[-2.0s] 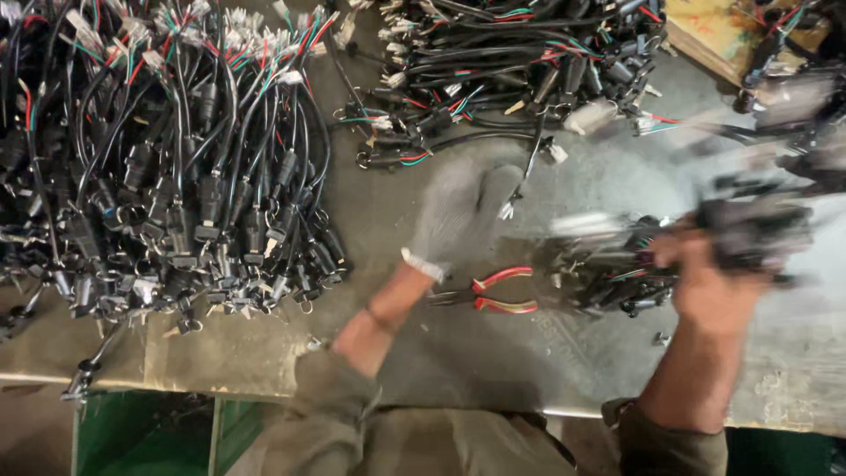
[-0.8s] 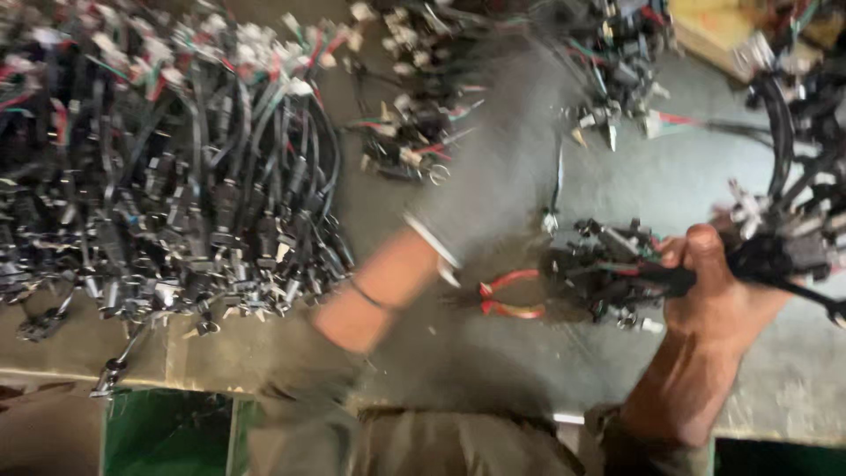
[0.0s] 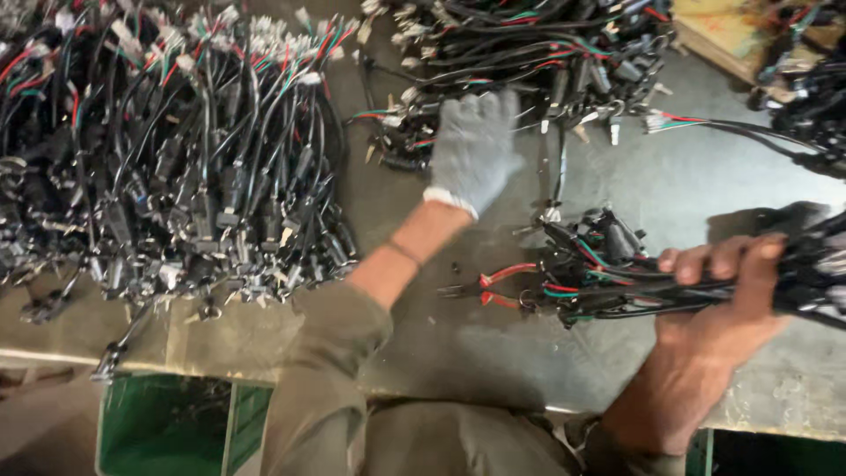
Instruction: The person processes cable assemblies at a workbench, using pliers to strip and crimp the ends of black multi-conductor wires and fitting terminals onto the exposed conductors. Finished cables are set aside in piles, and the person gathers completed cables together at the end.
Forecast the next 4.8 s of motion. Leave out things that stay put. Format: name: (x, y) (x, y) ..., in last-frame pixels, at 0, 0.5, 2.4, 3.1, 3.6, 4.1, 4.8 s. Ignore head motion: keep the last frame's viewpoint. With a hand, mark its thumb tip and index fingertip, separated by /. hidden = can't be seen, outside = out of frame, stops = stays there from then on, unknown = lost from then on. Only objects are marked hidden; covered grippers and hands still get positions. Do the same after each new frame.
bundle of black cables with key switches: (701, 280) (695, 295) (697, 331) (566, 245) (535, 229) stops
bundle of black cables with white connectors: (529, 33) (529, 33) (529, 33) (529, 33) (529, 33) outside (532, 14)
left hand: (529, 154)/(513, 93) (505, 103)/(510, 34) unknown
right hand: (755, 246)/(742, 262) (730, 259)/(717, 273) (744, 314)/(727, 324) (506, 262)/(541, 176) (512, 231)/(525, 168) (520, 59)/outside (519, 41)/outside

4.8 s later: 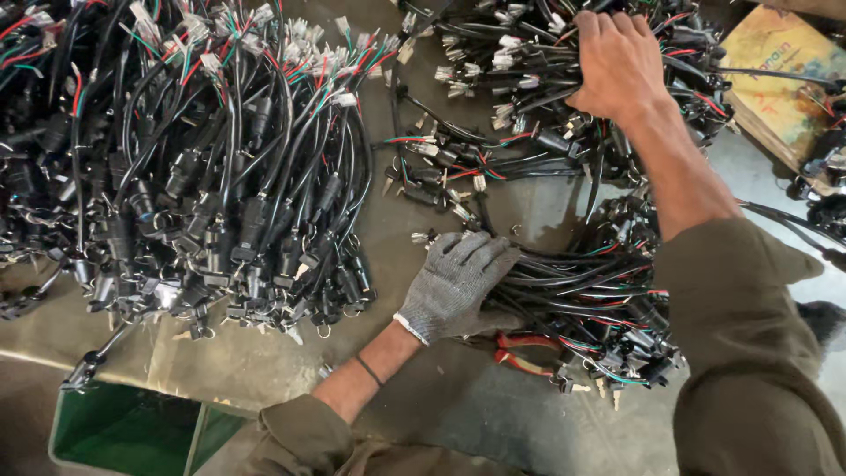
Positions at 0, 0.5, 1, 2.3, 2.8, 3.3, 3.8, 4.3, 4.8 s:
bundle of black cables with white connectors: (588, 66) (599, 68) (717, 47) outside (560, 277) (559, 315) stops
single black cable with key switch: hidden hidden hidden hidden hidden (479, 348) (539, 427) (436, 452) outside
right hand: (564, 85)/(585, 12) (589, 80)/(608, 31) (704, 3)/outside outside (499, 304)/(540, 242) (522, 414)/(551, 365) (559, 435)/(527, 435) (456, 465)/(457, 463) outside

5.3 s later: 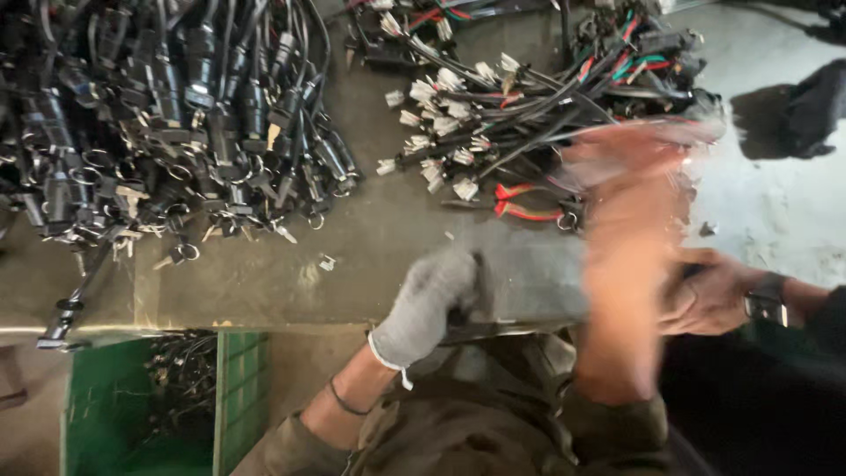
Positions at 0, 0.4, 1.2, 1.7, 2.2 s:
single black cable with key switch: (476, 262) (438, 257) (368, 257) (414, 234) (402, 292)
left hand: (475, 267)/(497, 268) (483, 266)/(483, 245) (446, 284)/(441, 261) (485, 296)/(504, 260) (482, 295)/(490, 287)
right hand: (627, 202)/(634, 174) (509, 291)/(506, 258) (462, 289)/(458, 261) (493, 295)/(487, 275) (481, 310)/(452, 278)

